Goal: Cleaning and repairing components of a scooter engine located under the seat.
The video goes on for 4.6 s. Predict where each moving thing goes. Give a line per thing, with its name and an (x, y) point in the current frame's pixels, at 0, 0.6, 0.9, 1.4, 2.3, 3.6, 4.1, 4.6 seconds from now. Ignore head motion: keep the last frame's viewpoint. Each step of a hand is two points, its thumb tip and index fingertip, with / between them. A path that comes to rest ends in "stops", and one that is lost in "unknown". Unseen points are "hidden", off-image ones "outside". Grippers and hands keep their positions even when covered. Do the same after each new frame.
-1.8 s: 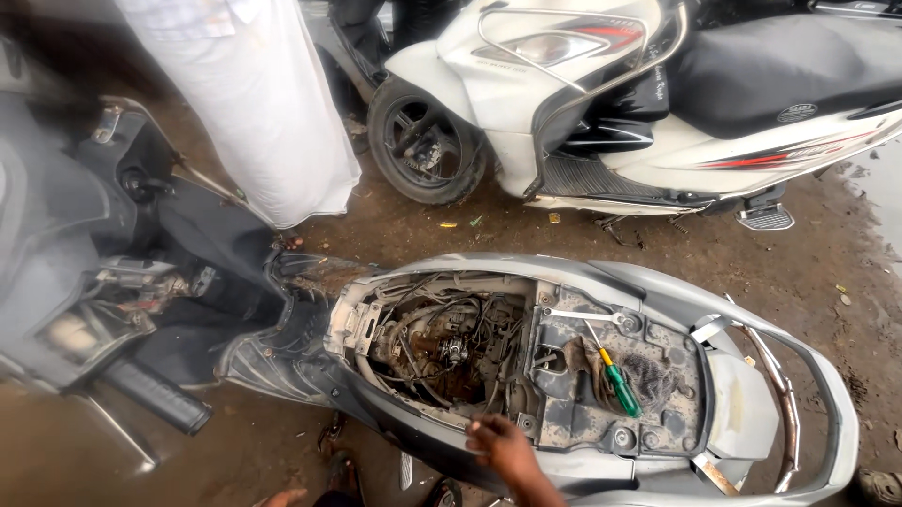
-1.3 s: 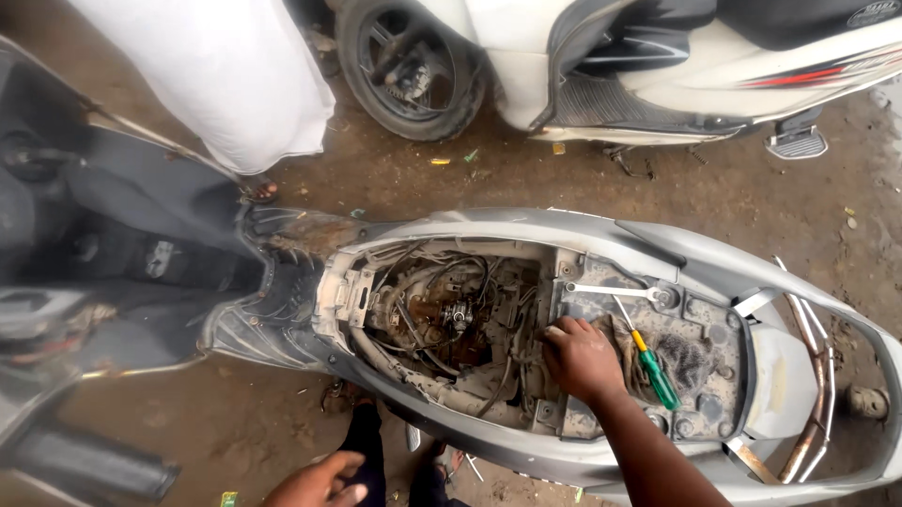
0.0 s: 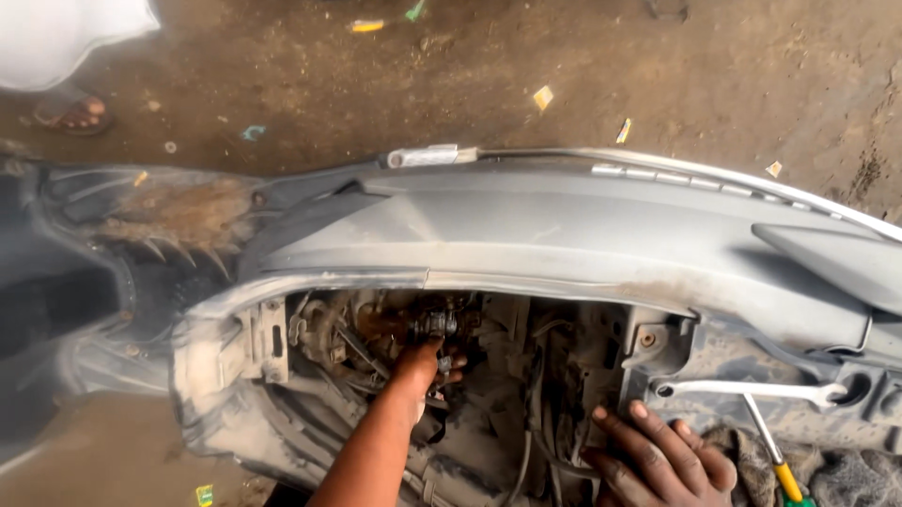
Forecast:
left hand: (437, 339)/(455, 353) (440, 334)/(449, 348) (435, 353)/(446, 369) (440, 342)/(436, 363) (440, 352)/(435, 371) (393, 309)/(400, 295) (395, 323)/(398, 323) (391, 322)/(395, 330)
right hand: (625, 450)/(596, 454) (607, 468)/(588, 451) (613, 457)/(588, 454) (611, 458)/(586, 452) (600, 460)/(579, 447) stops

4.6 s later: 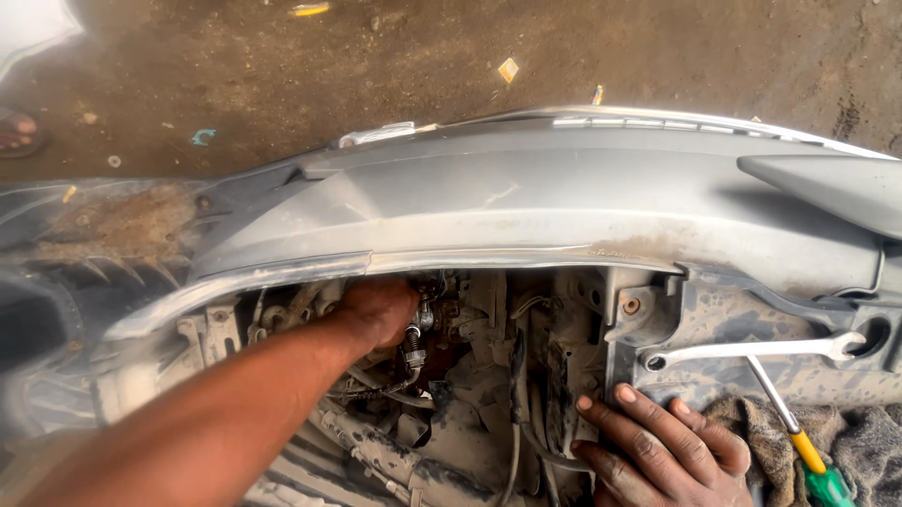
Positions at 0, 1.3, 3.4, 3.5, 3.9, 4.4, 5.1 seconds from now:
green and yellow screwdriver: (809, 452) (809, 452) hidden (548, 386) (419, 323) (392, 303) (382, 277)
left hand: (380, 317)/(385, 326) (382, 307)/(392, 282) (175, 268)/(149, 247) (181, 272)/(153, 251) (188, 273)/(155, 249) (189, 281)/(152, 256) (180, 286)/(143, 254)

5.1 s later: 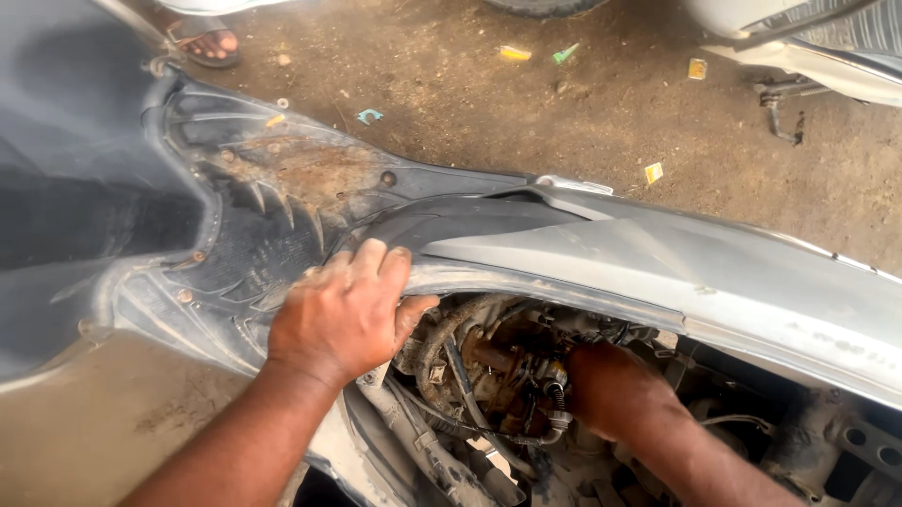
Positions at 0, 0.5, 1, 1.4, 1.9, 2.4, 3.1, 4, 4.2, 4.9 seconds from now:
green and yellow screwdriver: (560, 358) (565, 356) (572, 365) (621, 429) (594, 405) (596, 409) (613, 433) (619, 441) stops
engine hose with elbow connector: (560, 421) (560, 421) (560, 421) (560, 421) (562, 432) (561, 441) (580, 473) hidden hidden hidden
left hand: (433, 301)/(391, 257) (436, 297)/(393, 259) (437, 295)/(396, 258) (433, 286)/(390, 257) (432, 286)/(387, 261) (417, 289)/(389, 260) (387, 270)/(376, 262) (388, 264)/(371, 242) (390, 264)/(373, 242) (401, 284)/(376, 265)
right hand: (593, 399)/(587, 401) (590, 378)/(576, 338) (585, 393)/(578, 373) (592, 437)/(602, 427) (552, 396)/(563, 411) (563, 413)/(575, 439) (579, 437)/(591, 440) (572, 458)/(580, 442) (571, 455)/(582, 440) (576, 450)/(586, 455)

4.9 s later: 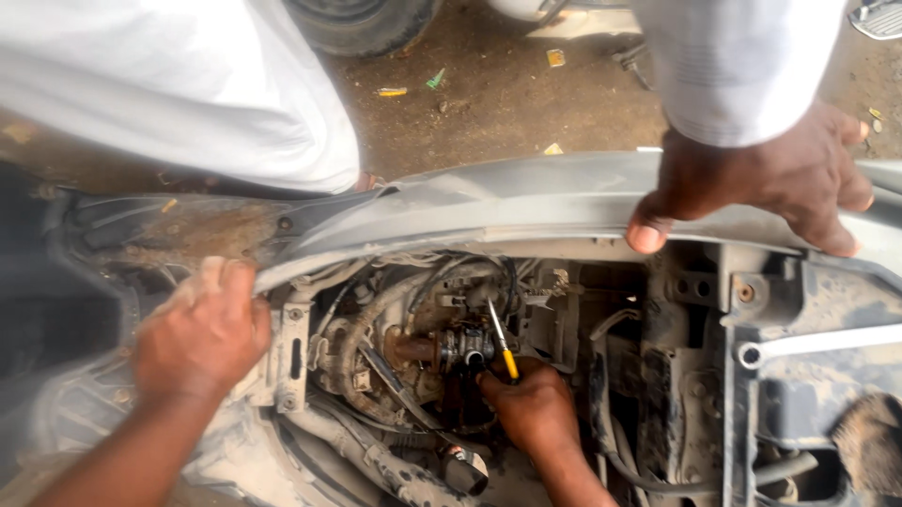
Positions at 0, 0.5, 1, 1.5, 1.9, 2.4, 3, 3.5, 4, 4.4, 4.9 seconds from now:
left hand: (250, 295)/(230, 288) (263, 303)/(248, 284) (261, 311)/(247, 290) (261, 320)/(245, 301) (265, 319)/(250, 300) (269, 317)/(255, 296) (272, 321)/(264, 297) (274, 324)/(260, 304) stops
right hand: (482, 382)/(502, 384) (490, 383)/(512, 384) (483, 384)/(508, 389) (479, 369)/(502, 363) (485, 374)/(506, 368) (482, 371)/(501, 378) (477, 374)/(502, 371) (484, 383)/(501, 387) (489, 384)/(509, 385) (490, 383)/(510, 377) (508, 358)/(511, 385)

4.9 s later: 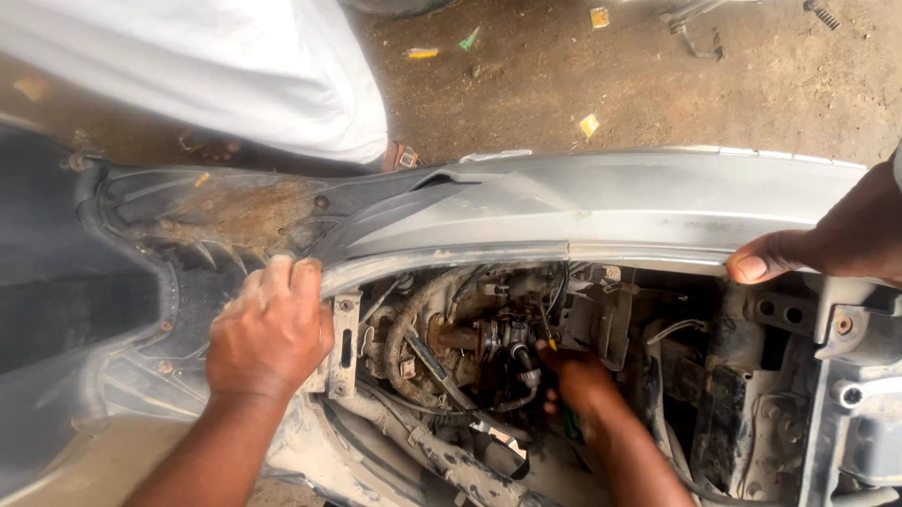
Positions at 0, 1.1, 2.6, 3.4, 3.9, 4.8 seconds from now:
right hand: (537, 343)/(535, 369) (556, 368)/(559, 336) (522, 360)/(544, 370) (524, 355)/(540, 347) (523, 349)/(539, 361) (535, 362)/(548, 372)

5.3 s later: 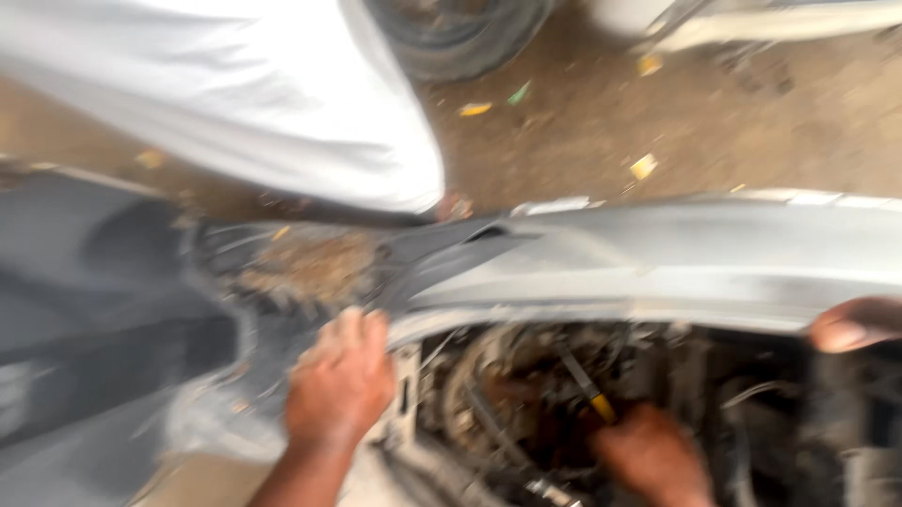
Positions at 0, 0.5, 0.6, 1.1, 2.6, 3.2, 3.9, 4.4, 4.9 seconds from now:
green and yellow screwdriver: (603, 408) (603, 410) (598, 408) (592, 402) (585, 407) (586, 405) (586, 405) (587, 404) (601, 406)
right hand: (589, 421)/(607, 438) (590, 426)/(615, 436) (583, 419)/(609, 437) (574, 407)/(600, 424) (568, 409)/(594, 427) (568, 411)/(595, 427) (569, 412)/(593, 426) (571, 411)/(594, 421) (623, 439)/(619, 402)

